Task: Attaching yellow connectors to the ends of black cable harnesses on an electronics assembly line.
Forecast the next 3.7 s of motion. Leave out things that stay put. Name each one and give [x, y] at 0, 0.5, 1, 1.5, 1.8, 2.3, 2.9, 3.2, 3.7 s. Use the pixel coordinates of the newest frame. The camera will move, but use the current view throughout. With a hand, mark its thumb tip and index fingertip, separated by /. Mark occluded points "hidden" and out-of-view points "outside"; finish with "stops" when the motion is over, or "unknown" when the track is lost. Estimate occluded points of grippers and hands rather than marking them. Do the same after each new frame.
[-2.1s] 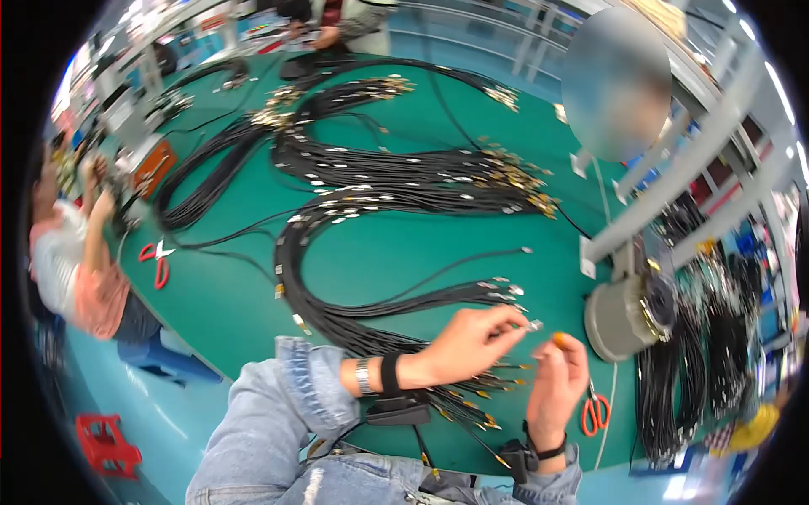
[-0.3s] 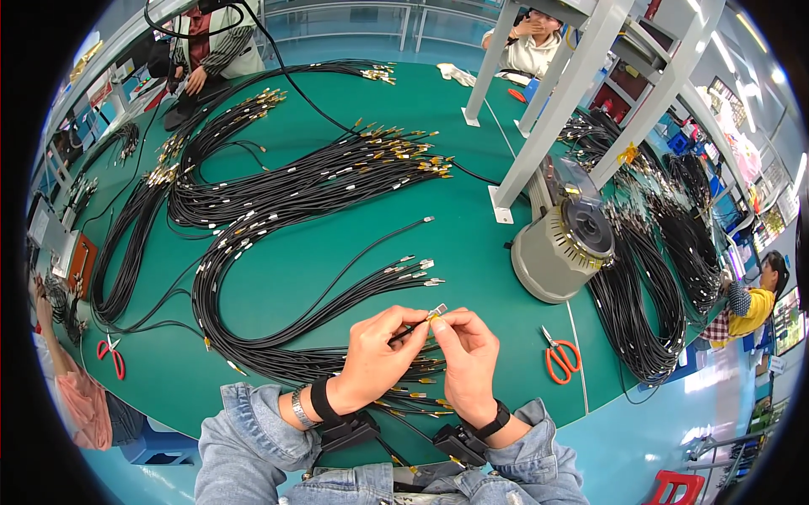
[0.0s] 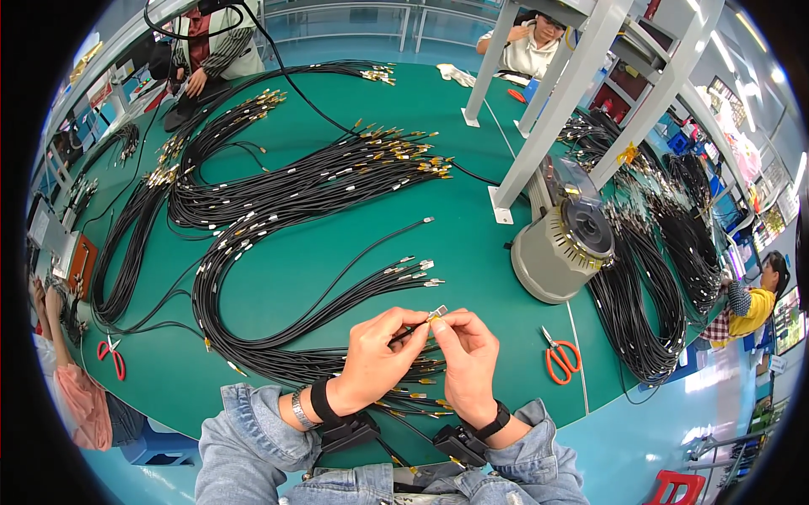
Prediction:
orange-handled scissors: [560, 357] [560, 357] [560, 357] [560, 357] [560, 357] [556, 356] [509, 408] [467, 401] [469, 397]
black cable with metal plug: [418, 323] [420, 324] [422, 323] [422, 322] [422, 324] [428, 366] [416, 381] stops
small yellow tape piece: [434, 319] [434, 319] [431, 319] [432, 317] [435, 321] [441, 367] [427, 383] hidden hidden
left hand: [427, 329]/[422, 318] [421, 328]/[426, 315] [416, 324]/[427, 311] [421, 326]/[424, 313] [421, 329]/[417, 319] [419, 366]/[422, 361] [409, 381]/[410, 374] [413, 389]/[412, 378] [413, 389]/[406, 381]
right hand: [435, 325]/[437, 326] [436, 326]/[438, 325] [436, 329]/[430, 322] [436, 326]/[428, 322] [452, 318]/[443, 313] [566, 367]/[567, 347] [498, 417]/[498, 367] [468, 415]/[462, 378] [469, 411]/[465, 382]

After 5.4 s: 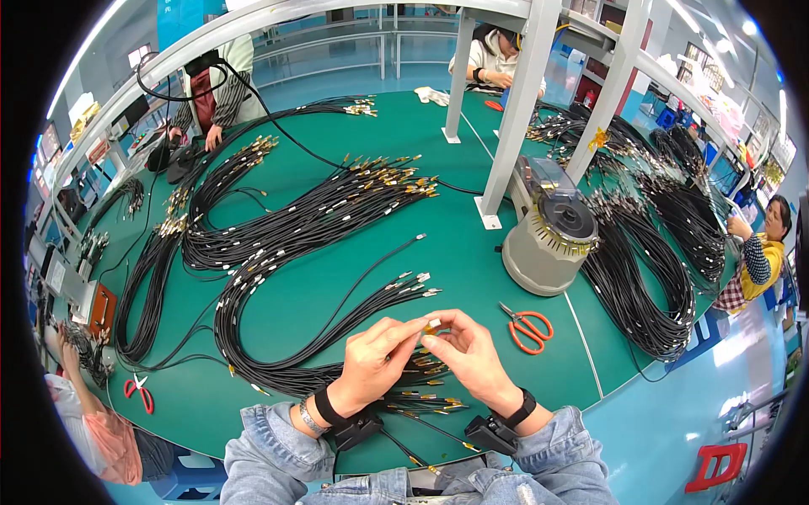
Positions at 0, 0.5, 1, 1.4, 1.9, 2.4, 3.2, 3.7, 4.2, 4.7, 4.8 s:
black cable with metal plug: [422, 328] [413, 326] [412, 327] [413, 329] [415, 333] [416, 335] [412, 348] [416, 354] hidden hidden hidden
black cable with metal plug: [406, 244] [406, 244] [406, 244] [406, 244] [406, 244] [406, 244] [406, 244] [406, 244] [406, 244] [419, 254] [422, 245]
small yellow tape piece: [430, 330] [421, 326] [420, 325] [420, 325] [423, 330] [422, 333] [419, 343] [423, 348] hidden hidden hidden
left hand: [416, 336]/[426, 321] [409, 332]/[413, 319] [409, 332]/[411, 322] [411, 334]/[409, 330] [413, 336]/[411, 338] [411, 335]/[413, 344] [410, 336]/[413, 364] [414, 341]/[416, 368] [393, 311]/[391, 288] [385, 272]/[378, 262] [391, 268]/[384, 260]
right hand: [429, 339]/[427, 324] [426, 340]/[427, 331] [426, 337]/[425, 328] [427, 340]/[427, 341] [426, 339]/[425, 340] [426, 341]/[426, 341] [427, 345]/[421, 339] [428, 351]/[420, 335] [583, 262]/[578, 255] [606, 229]/[603, 230] [611, 225]/[607, 226]

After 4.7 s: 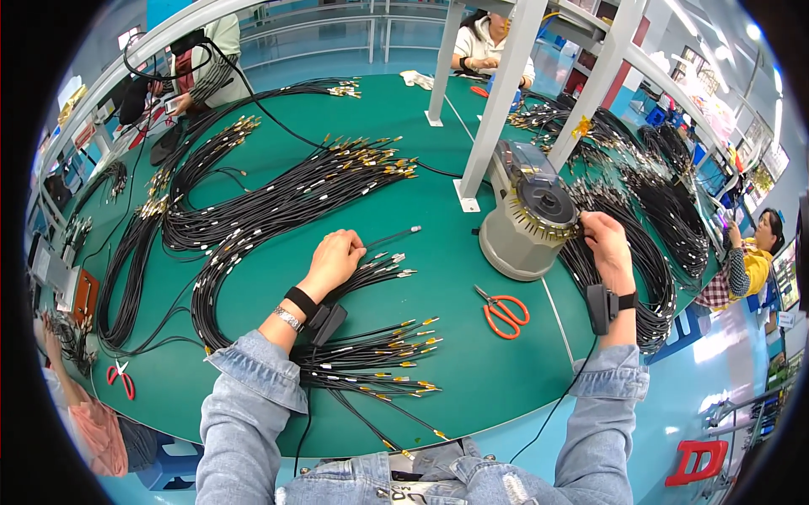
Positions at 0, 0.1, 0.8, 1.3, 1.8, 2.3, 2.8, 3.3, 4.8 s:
black cable with metal plug: [396, 235] [399, 225] [425, 295] [420, 307] [422, 310] [422, 313] [434, 307] [425, 305] [422, 309]
small yellow tape piece: hidden [588, 209] [446, 303] [430, 305] stops
left hand: [361, 253]/[354, 242] [367, 248]/[360, 240] [423, 307]/[430, 297] [418, 319]/[427, 301] [419, 323]/[428, 304] [419, 323]/[428, 305] [413, 322]/[433, 301] [412, 317]/[422, 293] [414, 312]/[421, 324]
right hand: [587, 216]/[583, 217] [592, 212]/[587, 213] [448, 311]/[451, 309] [432, 314]/[436, 313] [434, 313]/[438, 313] [435, 315]/[439, 314] [435, 314]/[441, 313] [436, 317]/[436, 313] [434, 311]/[433, 306]

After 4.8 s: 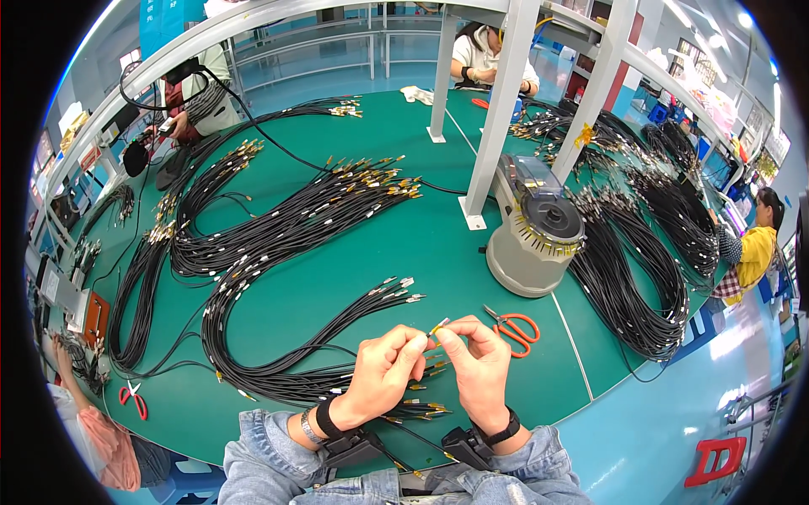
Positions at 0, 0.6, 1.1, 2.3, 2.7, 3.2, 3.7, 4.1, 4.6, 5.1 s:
black cable with metal plug: [427, 336] [426, 344] [428, 353] [460, 386] [460, 386] [460, 386] hidden hidden hidden hidden
black cable with metal plug: hidden hidden hidden hidden hidden [377, 282] [379, 309] [378, 332] [386, 332] [387, 333]
small yellow tape piece: [434, 332] [434, 335] [434, 345] [475, 391] [475, 391] [475, 391] hidden hidden hidden hidden
small yellow tape piece: hidden hidden hidden hidden [579, 240] [566, 250] [418, 321] [390, 329] stops
left hand: [420, 339]/[427, 350] [417, 335]/[422, 366] [426, 348]/[420, 378] [442, 363]/[437, 346] [362, 306]/[355, 291] [358, 297]/[351, 296] [383, 315]/[381, 308] [382, 336]/[375, 321] [382, 338]/[381, 321] [381, 339]/[384, 323]
right hand: [440, 337]/[440, 332] [439, 338]/[436, 333] [439, 343]/[438, 346] [564, 272]/[556, 274] [586, 239]/[582, 244] [576, 250]/[572, 252] [425, 327]/[426, 330] [393, 338]/[395, 335] stops

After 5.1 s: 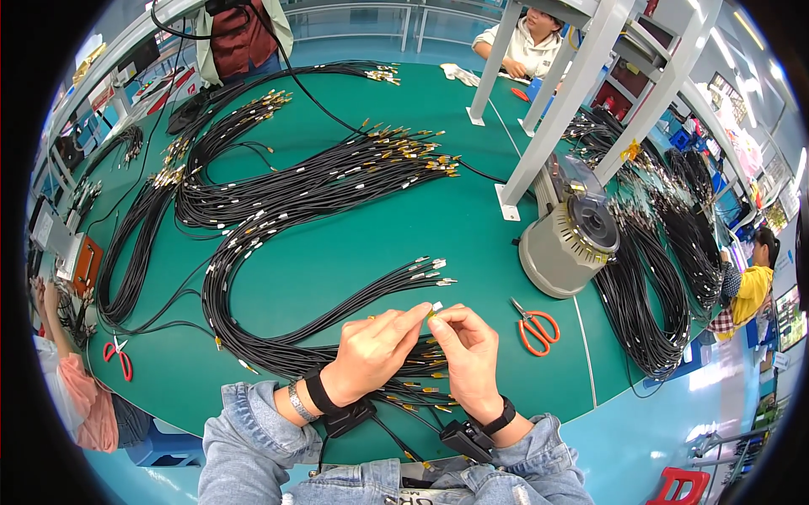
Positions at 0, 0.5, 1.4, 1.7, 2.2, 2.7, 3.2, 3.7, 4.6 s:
black cable with metal plug: [423, 317] [422, 317] [416, 317] [416, 317] [418, 317] [419, 319] [416, 332] [413, 329] [419, 319]
left hand: [414, 322]/[425, 307] [414, 322]/[422, 309] [416, 323]/[409, 320] [413, 320]/[408, 320] [416, 322]/[409, 320] [416, 321]/[410, 323] [415, 329]/[415, 341] [413, 323]/[412, 343] [421, 326]/[417, 328]
right hand: [431, 325]/[433, 322] [430, 328]/[430, 325] [428, 324]/[428, 320] [428, 325]/[426, 322] [429, 326]/[425, 323] [430, 327]/[425, 326] [426, 333]/[427, 329] [428, 331]/[428, 324] [467, 310]/[464, 305]

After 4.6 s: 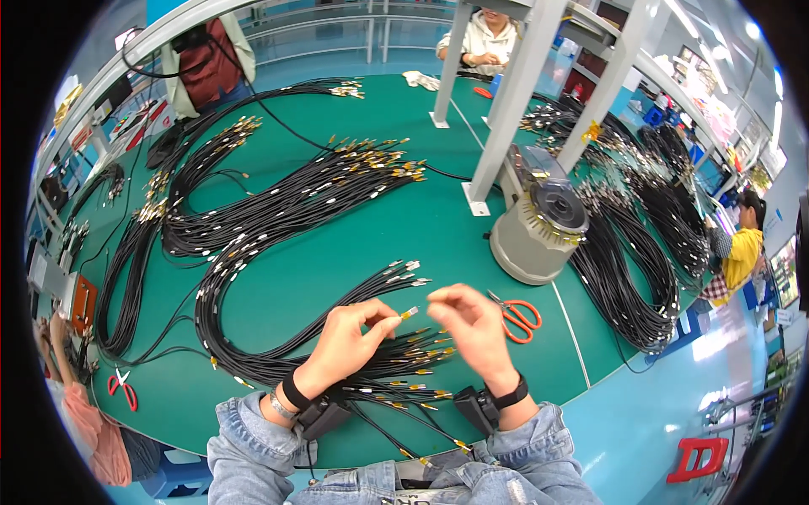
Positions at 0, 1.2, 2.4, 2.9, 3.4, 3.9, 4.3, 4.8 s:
black cable with metal plug: hidden [396, 295] [401, 320] [402, 322] stops
small yellow tape piece: hidden [496, 282] [411, 321] stops
left hand: [398, 325]/[396, 328] [396, 299]/[392, 291] [400, 328]/[397, 321] [400, 329]/[397, 321] unknown
right hand: [439, 305]/[436, 301] [496, 289]/[495, 292] [414, 330]/[416, 328] [415, 330]/[415, 326] unknown

